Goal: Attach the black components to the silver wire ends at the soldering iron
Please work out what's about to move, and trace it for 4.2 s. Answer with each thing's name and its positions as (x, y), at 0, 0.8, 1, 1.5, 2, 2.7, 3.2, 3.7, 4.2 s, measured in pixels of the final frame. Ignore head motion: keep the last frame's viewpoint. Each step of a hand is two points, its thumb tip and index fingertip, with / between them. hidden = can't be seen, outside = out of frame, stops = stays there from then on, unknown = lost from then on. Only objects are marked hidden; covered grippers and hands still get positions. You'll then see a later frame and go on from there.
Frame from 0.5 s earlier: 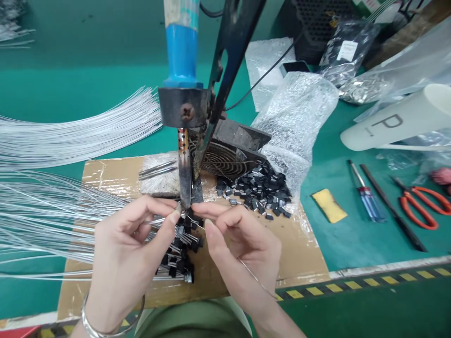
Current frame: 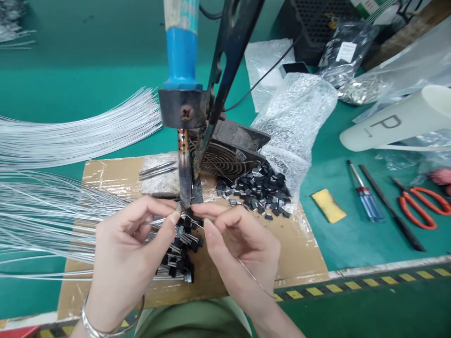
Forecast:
thin solder wire: (240, 260) (238, 260) (238, 261) (234, 262) (232, 263) stops
right hand: (204, 224)/(212, 243) (202, 223)/(209, 240) (204, 224)/(208, 242) (204, 225)/(207, 242) (201, 227)/(206, 243) stops

